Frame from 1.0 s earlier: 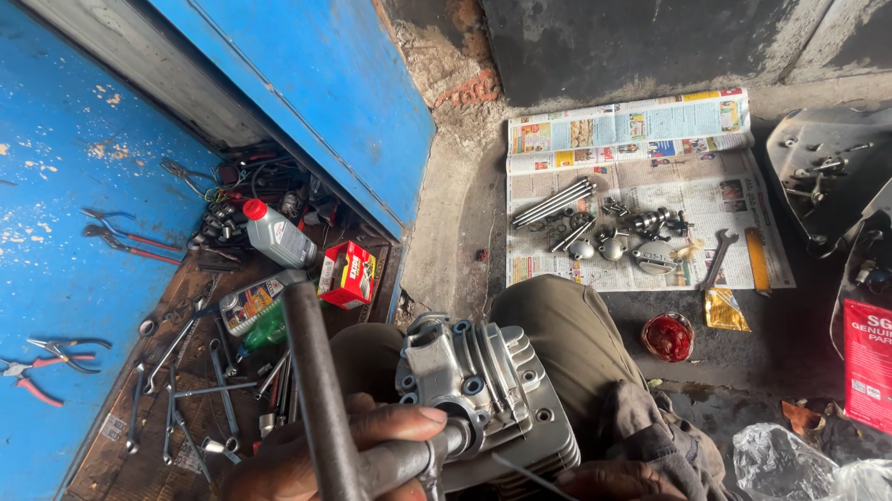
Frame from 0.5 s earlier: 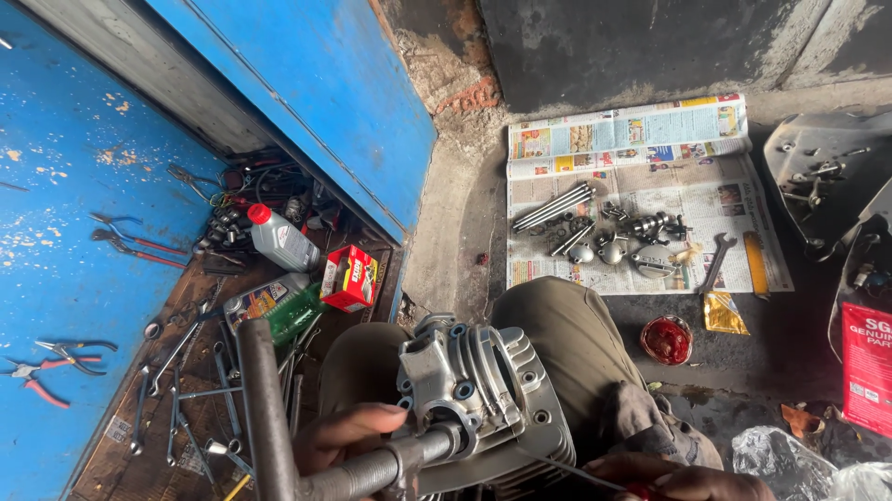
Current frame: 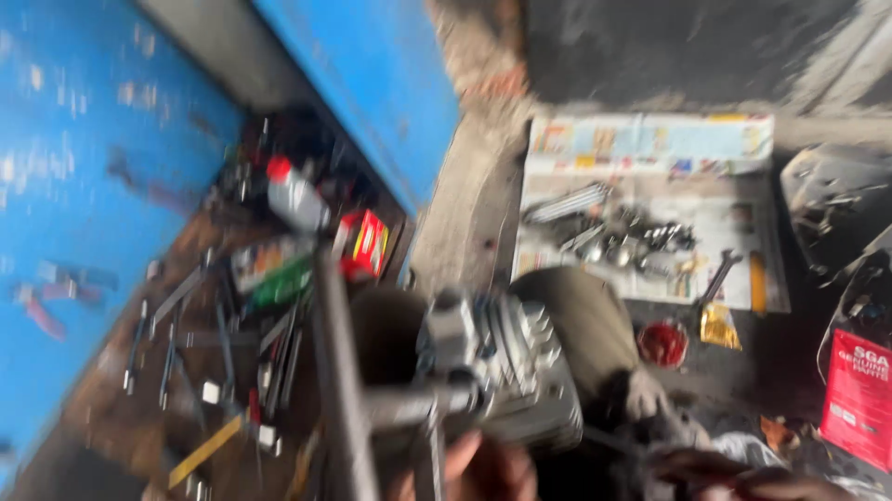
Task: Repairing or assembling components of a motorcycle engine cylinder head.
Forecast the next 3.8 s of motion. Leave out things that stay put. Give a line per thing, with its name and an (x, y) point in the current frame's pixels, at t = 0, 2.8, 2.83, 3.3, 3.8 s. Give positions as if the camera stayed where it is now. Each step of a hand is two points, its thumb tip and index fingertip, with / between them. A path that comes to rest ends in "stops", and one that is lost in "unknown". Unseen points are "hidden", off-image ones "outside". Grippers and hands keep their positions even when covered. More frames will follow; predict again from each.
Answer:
left hand: (475, 428)/(525, 452) (478, 389)/(582, 375) (478, 390)/(582, 375) (478, 394)/(576, 380) (479, 391)/(576, 384)
right hand: (708, 481)/(645, 450) outside outside outside (713, 493)/(716, 478)

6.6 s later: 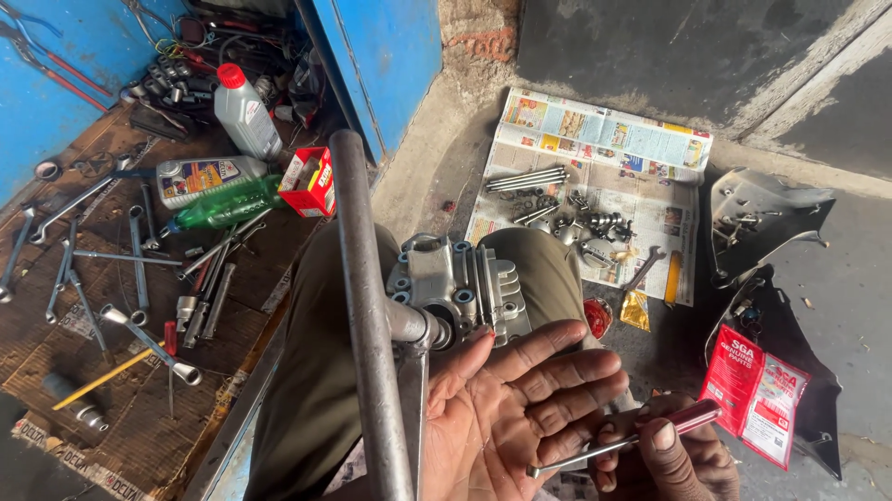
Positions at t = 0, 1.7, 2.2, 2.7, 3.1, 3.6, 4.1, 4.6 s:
red-handled screwdriver: (634, 440) (626, 469) (638, 471) (649, 473) (639, 443) (616, 424) (606, 427) (607, 427)
small metal valve keeper: (532, 472) (501, 455) (505, 457) (510, 458) (523, 474) (530, 500) stops
left hand: (481, 333)/(581, 334) (471, 340)/(568, 351) (460, 327)/(542, 355) (464, 324)/(550, 352) (491, 334)/(592, 337) (532, 370)/(609, 360) (538, 377)/(610, 363) (539, 375)/(608, 363)
right hand: (661, 426)/(649, 416) (653, 454)/(623, 468) unknown

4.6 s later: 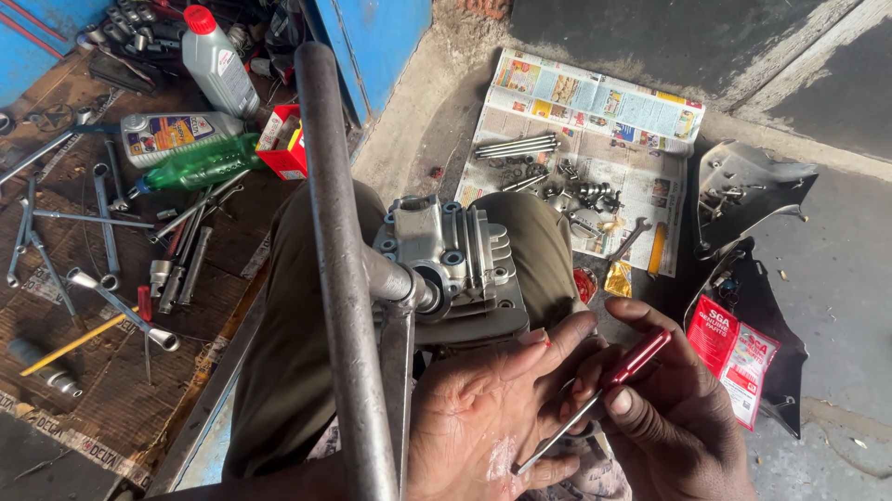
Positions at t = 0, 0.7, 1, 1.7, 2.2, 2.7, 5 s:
red-handled screwdriver: (599, 395) (750, 290) (639, 279) (602, 276) (733, 338) (706, 415) hidden
T-handled valve spring compressor: (372, 284) (372, 284) (372, 284) (372, 284) (372, 284) (372, 284) (373, 265)
small metal valve keeper: (516, 469) (525, 457) hidden hidden hidden (526, 421) hidden
left hand: (533, 343)/(602, 330) (511, 350)/(586, 330) (513, 322)/(576, 321) (530, 298)/(572, 303) (500, 326)/(562, 313) (526, 309)/(592, 286) (438, 322)/(426, 328)
right hand: (617, 395)/(610, 308) (771, 296)/(772, 285) (631, 276)/(635, 269) (593, 275)/(593, 269) (767, 348)/(767, 337) (748, 416)/(749, 388) unknown

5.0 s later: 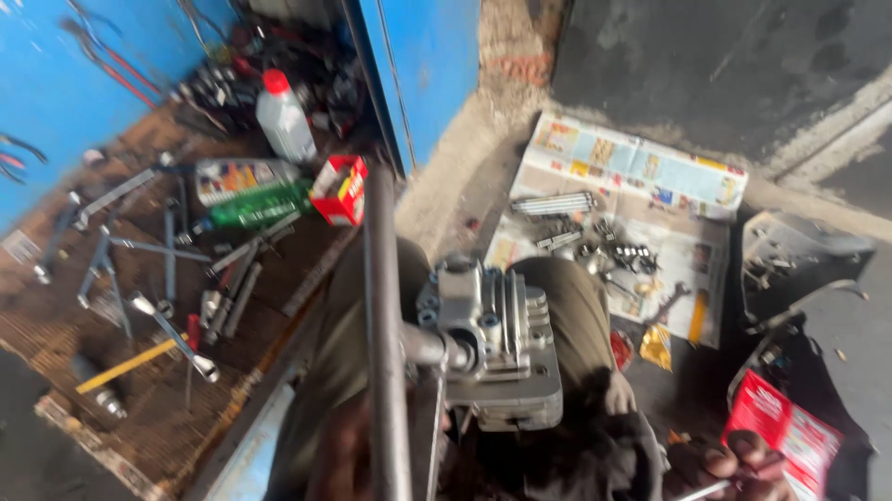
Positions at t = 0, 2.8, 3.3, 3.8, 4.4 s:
red-handled screwdriver: hidden (553, 387) (567, 389) (591, 404) (577, 404)
silver finned cylinder head: (491, 348) hidden hidden (496, 364) (506, 360)
T-handled valve spring compressor: (407, 348) hidden hidden (402, 338) (418, 333)

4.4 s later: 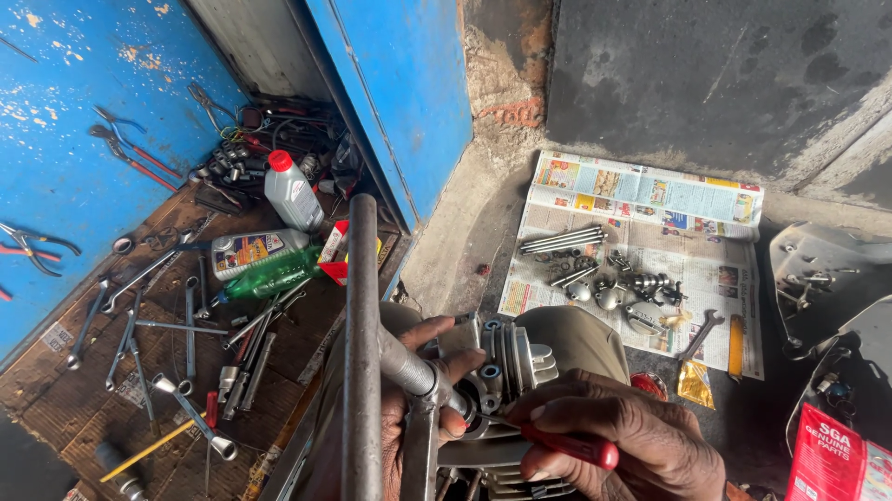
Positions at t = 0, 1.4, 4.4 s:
red-handled screwdriver: (546, 438) (550, 430) (797, 482)
T-handled valve spring compressor: (397, 376) (396, 377) (365, 415)
left hand: (425, 388)/(439, 336) (440, 398)/(439, 331) (395, 440)/(432, 371)
right hand: (538, 467)/(539, 416) (545, 454)/(552, 408) outside/(794, 499)

